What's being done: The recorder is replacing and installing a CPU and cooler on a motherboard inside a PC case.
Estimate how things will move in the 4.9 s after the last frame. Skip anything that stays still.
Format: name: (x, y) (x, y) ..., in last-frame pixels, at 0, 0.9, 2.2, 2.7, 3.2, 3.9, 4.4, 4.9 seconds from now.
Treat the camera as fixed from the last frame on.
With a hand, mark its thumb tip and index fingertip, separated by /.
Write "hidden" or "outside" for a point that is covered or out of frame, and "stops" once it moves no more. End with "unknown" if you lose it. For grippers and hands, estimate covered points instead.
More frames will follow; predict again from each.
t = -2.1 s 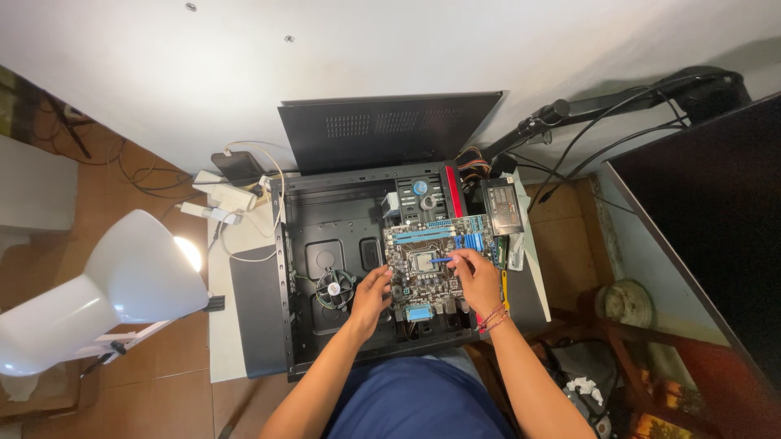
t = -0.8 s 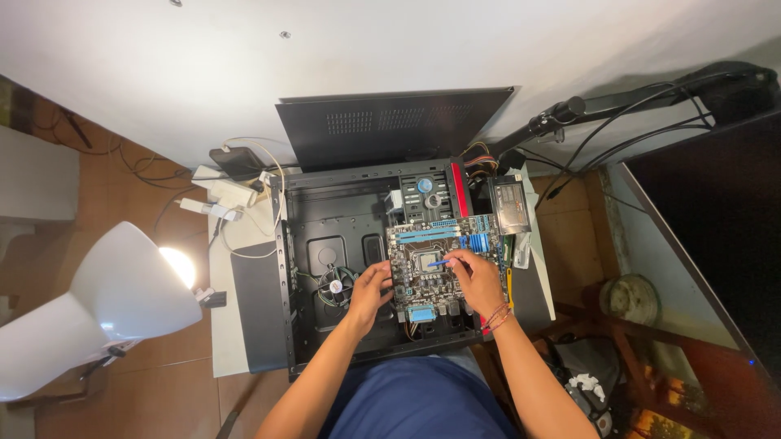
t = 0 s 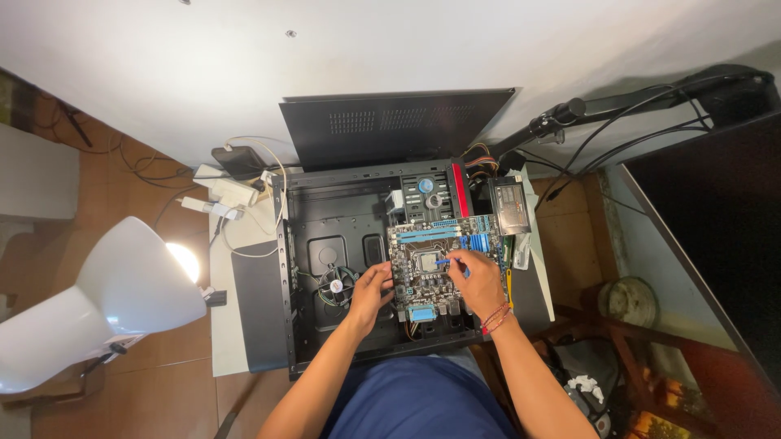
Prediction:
right hand: (451, 262)/(450, 256) (456, 256)/(453, 251) (466, 258)/(460, 254) (457, 262)/(453, 258) (458, 264)/(455, 260) (458, 263)/(454, 257) (456, 259)/(453, 254) (468, 261)/(465, 254)

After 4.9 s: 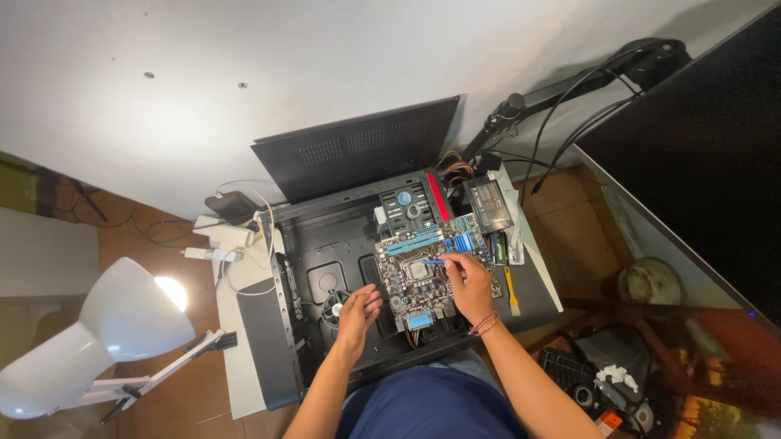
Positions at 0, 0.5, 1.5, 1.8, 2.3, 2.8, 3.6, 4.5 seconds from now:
blue plastic spatula: (436, 262) (469, 275) hidden hidden (524, 237) (537, 232) (568, 220) (520, 278)
white paper tissue: (511, 199) (511, 199) (511, 199) (511, 199) (511, 199) (511, 199) (551, 192) (507, 255)
left hand: (365, 294)/(373, 288) (365, 291)/(371, 286) (418, 280)/(417, 273) (424, 280)/(421, 272) (438, 257)/(436, 252) (437, 275)/(435, 269) (471, 252)/(471, 246) (464, 284)/(449, 244)
right hand: (448, 262)/(445, 256) (481, 277)/(478, 271) (519, 233)/(522, 228) (520, 223)/(520, 226) (526, 226)/(528, 222) (518, 224)/(520, 224) (573, 209)/(577, 207) (528, 259)/(528, 259)

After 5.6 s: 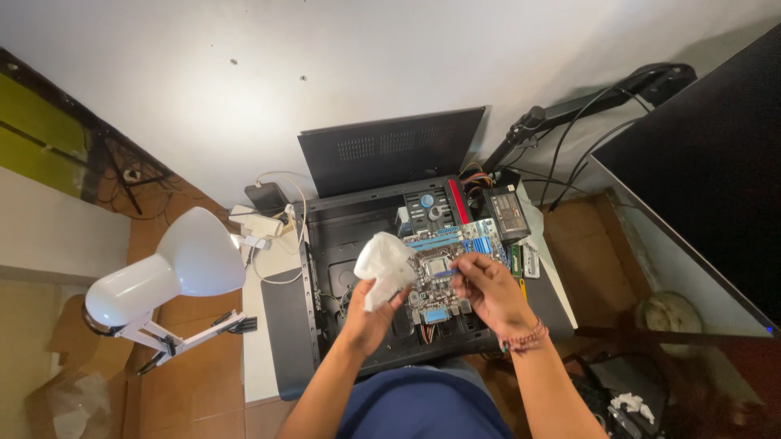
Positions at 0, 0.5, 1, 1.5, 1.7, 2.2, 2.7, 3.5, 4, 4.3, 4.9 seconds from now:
blue plastic spatula: (444, 274) (448, 263) (446, 262) (446, 262) (448, 262) (451, 262) (450, 253) (450, 252) (445, 253) (449, 251) (452, 257)
left hand: (378, 276)/(392, 261) (380, 282)/(388, 278) (389, 272)/(398, 267) stops
right hand: (465, 263)/(455, 267) (459, 260)/(457, 260) (456, 257)/(455, 258) (454, 254)/(456, 259) (455, 254)/(458, 260) (456, 253)/(461, 262) (460, 249)/(460, 249) (460, 249)/(458, 247) (456, 249)/(455, 249) (459, 248)/(459, 247) (460, 249)/(462, 253)

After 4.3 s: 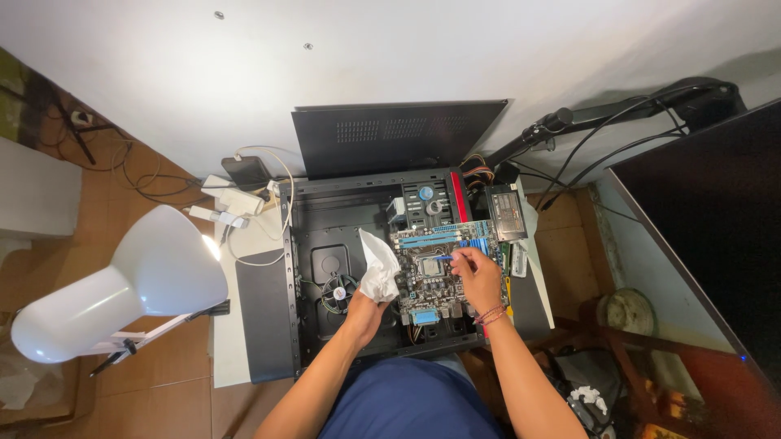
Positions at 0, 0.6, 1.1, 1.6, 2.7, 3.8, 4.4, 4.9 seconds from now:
right hand: (455, 255)/(455, 254) (455, 256)/(457, 260) (452, 253)/(456, 263) (454, 247)/(458, 262) (457, 260)/(454, 256) (457, 263)/(456, 253) (444, 270)/(444, 260) (453, 261)/(455, 252)

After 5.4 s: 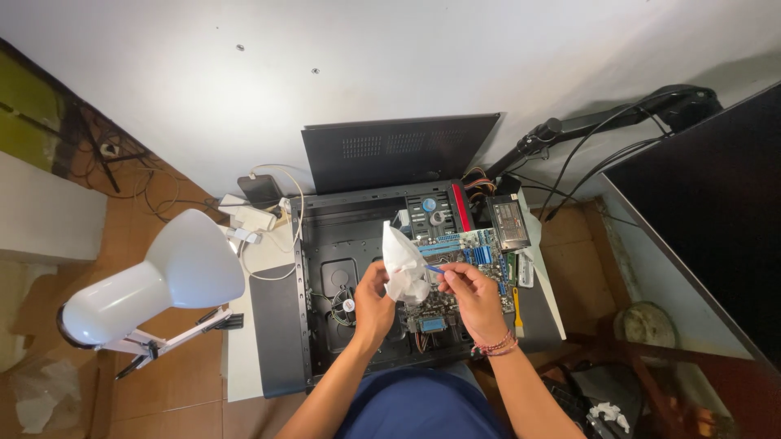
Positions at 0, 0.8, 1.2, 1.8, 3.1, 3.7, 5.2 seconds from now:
blue plastic spatula: (434, 270) (426, 271) (435, 277) (430, 281) (430, 288) (428, 285) (435, 277)
white paper tissue: (404, 267) (408, 268) (410, 269) (419, 276) (415, 291) (414, 290) (422, 288)
left hand: (405, 276)/(398, 267) (407, 284)/(408, 266) (416, 282)/(409, 280) (413, 282)/(411, 266) (418, 284)/(412, 287) (409, 282)/(419, 285) (417, 280)/(415, 280)
right hand: (449, 276)/(442, 268) (444, 277)/(438, 272) (438, 283)/(434, 277) (441, 284)/(433, 280) (446, 289)/(438, 287) (448, 283)/(436, 282) (449, 283)/(442, 274)

